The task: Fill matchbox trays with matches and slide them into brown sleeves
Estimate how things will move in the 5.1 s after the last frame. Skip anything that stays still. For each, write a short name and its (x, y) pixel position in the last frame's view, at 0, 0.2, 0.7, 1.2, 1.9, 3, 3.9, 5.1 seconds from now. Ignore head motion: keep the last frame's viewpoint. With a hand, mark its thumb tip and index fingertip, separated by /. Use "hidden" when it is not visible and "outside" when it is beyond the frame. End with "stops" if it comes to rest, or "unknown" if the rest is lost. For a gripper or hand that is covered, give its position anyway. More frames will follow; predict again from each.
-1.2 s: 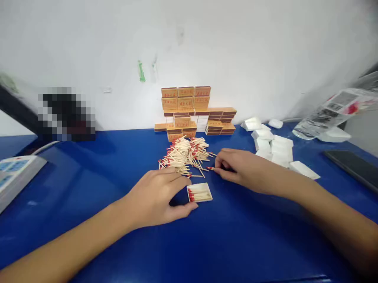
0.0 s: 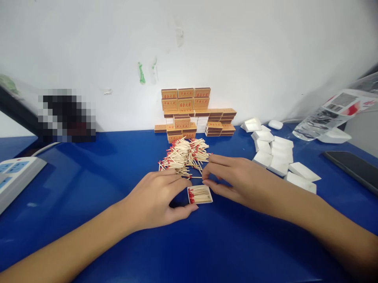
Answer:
right hand: (208, 181)/(208, 184) (209, 186)/(210, 189) (209, 178)/(212, 184) (225, 164)/(231, 169) (226, 163)/(228, 167) (209, 184)/(213, 188) (225, 156)/(227, 161) (202, 169)/(211, 173)

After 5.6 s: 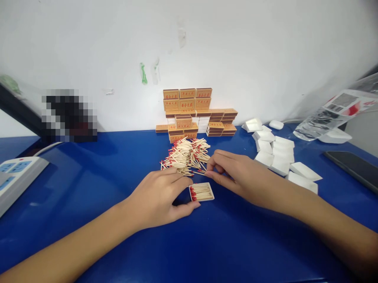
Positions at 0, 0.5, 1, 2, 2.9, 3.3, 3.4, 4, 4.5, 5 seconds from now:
white matchbox tray: (201, 193) (200, 194) (208, 210) (202, 195) (201, 191) (204, 196) (205, 198) (201, 189) (203, 194) (200, 190)
red-tipped match: (200, 174) (198, 186) hidden hidden hidden hidden hidden hidden hidden hidden
left hand: (198, 202)/(192, 188) (198, 201)/(192, 190) (203, 221)/(196, 205) (200, 206)/(191, 192) (196, 198)/(189, 188) (199, 205)/(193, 191) (199, 207)/(194, 191) (197, 197)/(192, 184) (199, 203)/(193, 189) (198, 199)/(190, 188)
right hand: (208, 173)/(213, 176) (204, 184)/(203, 189) (198, 185)/(205, 189) (205, 183)/(210, 187) (206, 181)/(209, 187) (208, 166)/(210, 167) (205, 167)/(209, 168) (208, 174)/(211, 178) (212, 163)/(213, 165) (206, 190)/(212, 195)

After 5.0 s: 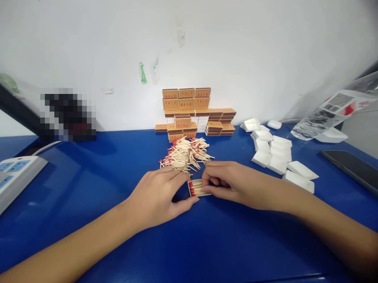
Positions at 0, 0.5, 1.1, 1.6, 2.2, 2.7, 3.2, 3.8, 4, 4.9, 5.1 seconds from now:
white matchbox tray: (198, 189) (199, 190) (200, 190) (201, 191) (201, 190) (201, 190) (200, 191) (201, 188) (201, 187) (200, 184) (209, 163)
brown matchbox sleeve: (214, 125) (214, 125) (214, 125) (214, 125) (214, 125) (214, 125) (214, 125) (214, 125) (215, 122) (186, 158) (185, 158)
left hand: (196, 197)/(189, 187) (196, 198)/(190, 187) (198, 200)/(191, 187) (198, 200)/(191, 187) (199, 202)/(189, 190) (201, 203)/(190, 190) (199, 202)/(191, 188) (198, 198)/(192, 181) (198, 199)/(192, 178) (183, 171)/(181, 147) (183, 169)/(182, 150)
right hand: (205, 189)/(211, 194) (204, 189)/(207, 193) (205, 186)/(213, 190) (205, 184)/(212, 189) (202, 195)/(206, 195) (201, 194)/(207, 197) (203, 188)/(205, 193) (230, 134)/(235, 137) (214, 120)/(227, 129) (211, 196)/(209, 181) (214, 175)/(211, 162)

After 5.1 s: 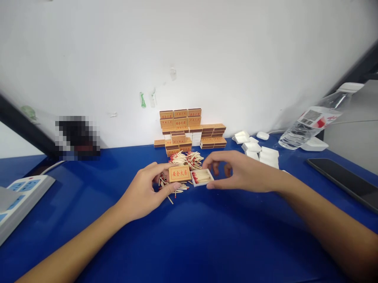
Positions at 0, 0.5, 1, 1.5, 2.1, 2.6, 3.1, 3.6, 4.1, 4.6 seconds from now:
white matchbox tray: (202, 177) (201, 172) (199, 168) (197, 163) hidden hidden hidden hidden hidden hidden
brown matchbox sleeve: (180, 174) (180, 175) (180, 173) (179, 168) (176, 163) (139, 147) (146, 144) stops
white matchbox tray: (251, 170) (251, 170) (251, 170) (251, 170) (251, 170) (251, 170) (251, 170) (251, 170) (253, 169) (206, 201)
left hand: (180, 183)/(178, 165) (183, 186)/(180, 168) (181, 184)/(180, 165) (176, 178)/(178, 161) (176, 173)/(176, 154) (142, 148)/(138, 144) (147, 146)/(142, 142) (144, 151)/(144, 153) (173, 170)/(171, 169) (203, 217)/(193, 201)
right hand: (206, 188)/(204, 175) (207, 181)/(202, 167) (205, 178)/(199, 163) (200, 172)/(196, 159) (183, 188)/(180, 156) (195, 170)/(191, 165) (204, 163)/(201, 166) (236, 140)/(233, 143) (250, 173)/(253, 163) (202, 196)/(211, 183)

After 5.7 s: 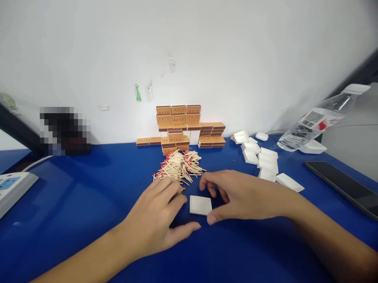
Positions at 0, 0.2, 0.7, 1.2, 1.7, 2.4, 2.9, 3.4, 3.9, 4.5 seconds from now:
white matchbox tray: (201, 205) (202, 206) (196, 198) (198, 211) (195, 206) (193, 204) (191, 199) (191, 202) stops
small bunch of matches: hidden hidden hidden hidden hidden (201, 172) (202, 185) (191, 205) stops
left hand: (197, 222)/(189, 200) (199, 227)/(190, 214) (189, 210)/(196, 203) (198, 223)/(190, 205) (190, 214)/(189, 203) (190, 213)/(187, 201) (187, 208)/(186, 197) (188, 212)/(185, 201) (189, 213)/(188, 202) (189, 213)/(188, 199)
right hand: (203, 211)/(203, 194) (218, 224)/(208, 194) (206, 189)/(205, 189) (201, 201)/(207, 201) (199, 181)/(203, 183) (200, 175)/(210, 176) (202, 187)/(213, 188) (192, 206)/(195, 203) (194, 204)/(198, 208) (194, 202)/(202, 207)

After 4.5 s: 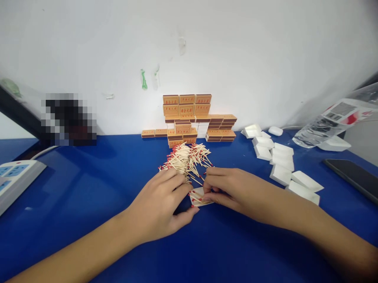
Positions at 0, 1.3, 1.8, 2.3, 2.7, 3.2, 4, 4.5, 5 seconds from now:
white matchbox tray: (200, 197) (197, 201) (195, 200) (202, 199) (205, 210) (202, 203) (201, 199) stops
small bunch of matches: (200, 199) (198, 202) (196, 199) (201, 200) (204, 211) (200, 204) (200, 201) stops
left hand: (196, 206)/(195, 193) (197, 208)/(195, 198) (197, 208)/(193, 197) (196, 208)/(194, 194) (196, 217)/(198, 203) (195, 210)/(196, 197) (194, 207)/(194, 196) stops
right hand: (202, 196)/(210, 202) (199, 203)/(203, 206) (200, 210)/(206, 215) (209, 181)/(216, 187) (217, 192)/(224, 197) (210, 180)/(212, 184) (211, 189)/(216, 195) (208, 183)/(213, 187) (214, 173)/(219, 176)

